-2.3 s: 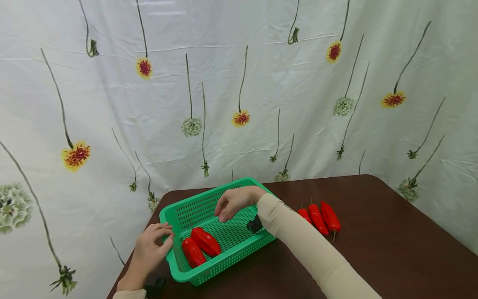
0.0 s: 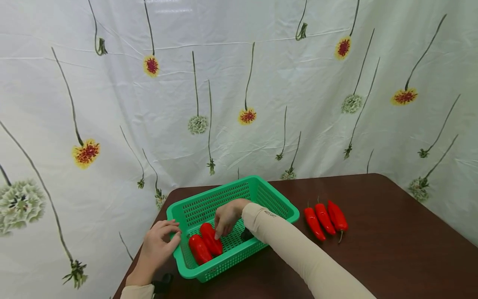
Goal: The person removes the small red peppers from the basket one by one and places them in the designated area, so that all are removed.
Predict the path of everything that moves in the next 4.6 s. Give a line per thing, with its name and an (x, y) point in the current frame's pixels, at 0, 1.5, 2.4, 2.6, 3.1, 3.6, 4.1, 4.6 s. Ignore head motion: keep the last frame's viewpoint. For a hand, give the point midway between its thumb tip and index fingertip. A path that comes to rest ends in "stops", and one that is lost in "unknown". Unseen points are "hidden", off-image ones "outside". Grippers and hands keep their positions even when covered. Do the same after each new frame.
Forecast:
red pepper: (211, 238) (211, 239) (208, 237) (208, 237) (203, 229) (199, 217) (197, 204) (196, 200)
right hand: (206, 235) (210, 242) (207, 238) (205, 237) (201, 230) (197, 219) (196, 207) (194, 203)

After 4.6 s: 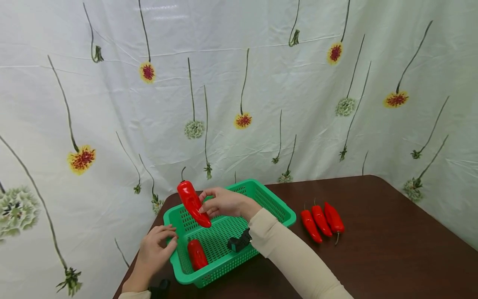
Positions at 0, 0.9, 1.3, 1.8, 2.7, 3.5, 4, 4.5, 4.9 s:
red pepper: (192, 204) (211, 200) (223, 196) (234, 197) (255, 189) (272, 185) (279, 187) (283, 186) (295, 183)
right hand: (191, 207) (207, 203) (219, 199) (230, 199) (249, 192) (265, 189) (273, 190) (278, 189) (289, 186)

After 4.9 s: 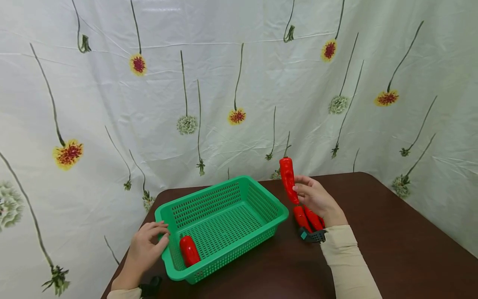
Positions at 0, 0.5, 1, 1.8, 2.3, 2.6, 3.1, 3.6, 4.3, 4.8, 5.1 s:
red pepper: (288, 180) (295, 182) (300, 183) (315, 186) (325, 189) (326, 192) (332, 198) (334, 204) (336, 207) stops
right hand: (282, 183) (288, 186) (294, 186) (309, 188) (316, 192) (319, 195) (326, 199) (329, 205) (330, 210) stops

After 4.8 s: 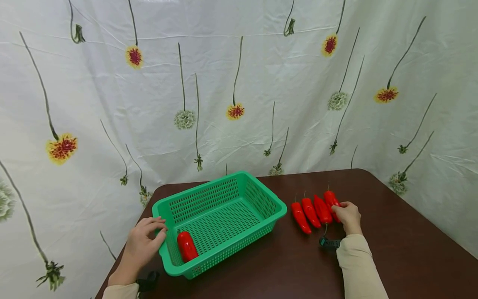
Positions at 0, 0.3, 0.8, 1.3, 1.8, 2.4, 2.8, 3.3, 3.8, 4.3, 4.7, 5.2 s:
right hand: (327, 207) (326, 208) (325, 209) (326, 209) (327, 208) (328, 203) (323, 196) (311, 188) (305, 187) (299, 187) (293, 187) (283, 186)

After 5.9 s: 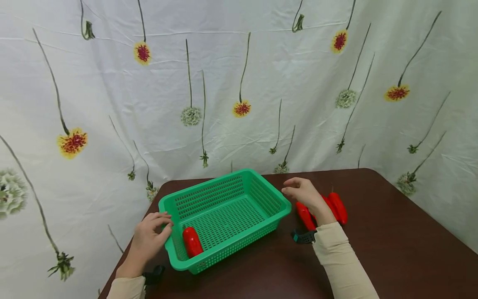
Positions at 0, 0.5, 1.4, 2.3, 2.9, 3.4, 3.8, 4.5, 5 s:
right hand: (273, 186) (261, 188) (229, 193) (207, 204) (197, 210) (191, 214) (188, 219) (183, 224) (182, 227)

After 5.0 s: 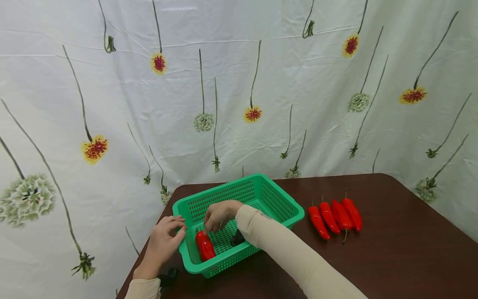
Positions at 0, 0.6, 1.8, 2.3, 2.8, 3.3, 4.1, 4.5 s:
red pepper: (205, 247) (205, 247) (205, 247) (203, 247) (200, 247) (199, 247) (201, 240) (203, 230)
right hand: (194, 229) (194, 230) (195, 239) (193, 238) (190, 238) (187, 236) (187, 225) (189, 214)

